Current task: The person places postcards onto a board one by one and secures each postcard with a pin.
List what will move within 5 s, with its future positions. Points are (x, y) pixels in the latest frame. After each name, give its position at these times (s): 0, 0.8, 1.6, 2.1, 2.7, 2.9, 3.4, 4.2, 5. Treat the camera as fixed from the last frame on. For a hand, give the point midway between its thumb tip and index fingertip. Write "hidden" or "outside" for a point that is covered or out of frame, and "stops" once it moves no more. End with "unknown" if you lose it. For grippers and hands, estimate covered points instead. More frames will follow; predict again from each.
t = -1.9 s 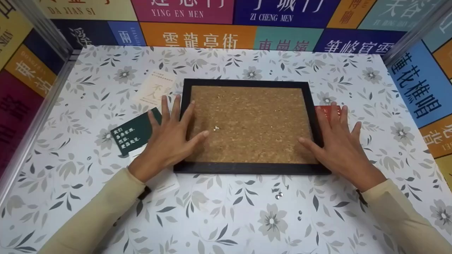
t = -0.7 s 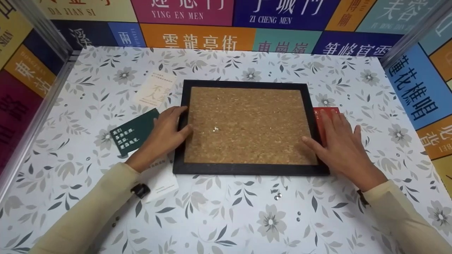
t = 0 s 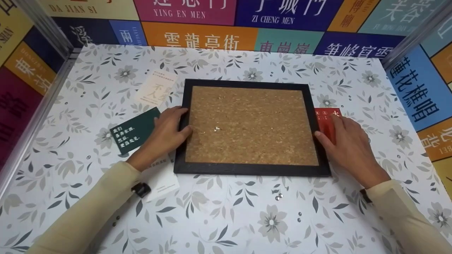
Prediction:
red postcard: (327, 123) (327, 123) (330, 129) (329, 129) (332, 127) (334, 127) (342, 117) (326, 113) (308, 112)
right hand: (328, 121) (337, 143) (341, 142) (342, 142) (354, 127) (356, 128) (363, 121) (345, 118) (328, 116)

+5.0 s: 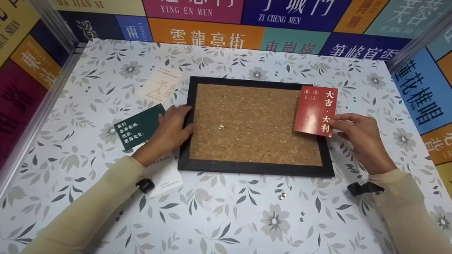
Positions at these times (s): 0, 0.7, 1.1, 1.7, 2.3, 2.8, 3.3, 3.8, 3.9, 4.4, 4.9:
red postcard: (316, 111) (297, 110) (287, 112) (274, 113) (266, 113) (259, 112) (250, 111) (241, 110) (240, 109) (234, 107) (226, 107)
right hand: (333, 117) (315, 115) (305, 117) (292, 119) (284, 118) (277, 117) (268, 116) (260, 115) (258, 115) (252, 112) (244, 111)

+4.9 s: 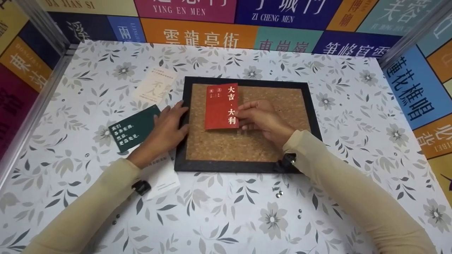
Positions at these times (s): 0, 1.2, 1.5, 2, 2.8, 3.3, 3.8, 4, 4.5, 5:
red postcard: (222, 107) (213, 105) stops
left hand: (192, 113) (192, 113) (192, 113) (192, 113) (193, 113) (193, 112) (198, 113) (203, 112) (206, 111) (207, 111)
right hand: (239, 110) (229, 108) (229, 110) (231, 114) (230, 115) (230, 117) (233, 120) (238, 120) (249, 130) (257, 140)

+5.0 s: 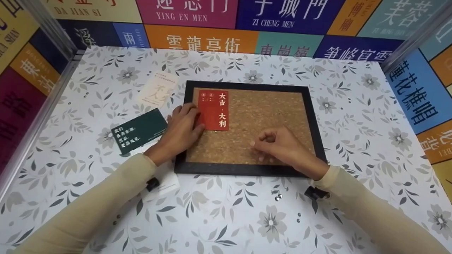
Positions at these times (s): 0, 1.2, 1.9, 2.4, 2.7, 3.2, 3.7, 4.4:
small metal pin: (275, 191) hidden hidden hidden (270, 191) (265, 186) (264, 171) (261, 158)
right hand: (256, 143) (270, 179) (276, 187) (275, 188) (274, 189) (270, 183) (270, 168) (265, 155)

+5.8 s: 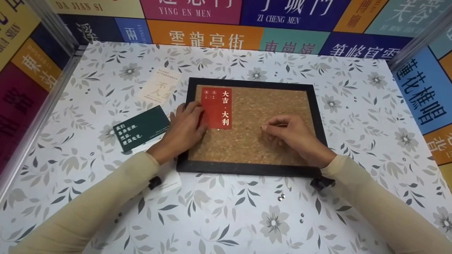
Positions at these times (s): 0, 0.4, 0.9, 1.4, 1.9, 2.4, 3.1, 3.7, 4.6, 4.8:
small metal pin: (262, 127) (260, 124) (256, 119) (254, 117) (253, 117) (251, 114) (248, 109) (247, 105) (239, 99) (239, 98)
right hand: (266, 126) (266, 123) (262, 118) (260, 116) (260, 116) (258, 114) (255, 108) (252, 104) (245, 99) (244, 98)

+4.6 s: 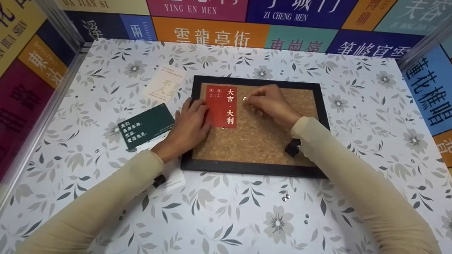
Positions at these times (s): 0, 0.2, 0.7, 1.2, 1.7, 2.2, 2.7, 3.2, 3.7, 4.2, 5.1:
small metal pin: (244, 98) (244, 97) (241, 92) (236, 90) (235, 89) (232, 87) (231, 88) (232, 88) (233, 88) (232, 88) hidden
right hand: (250, 98) (250, 96) (247, 93) (242, 89) (241, 88) stops

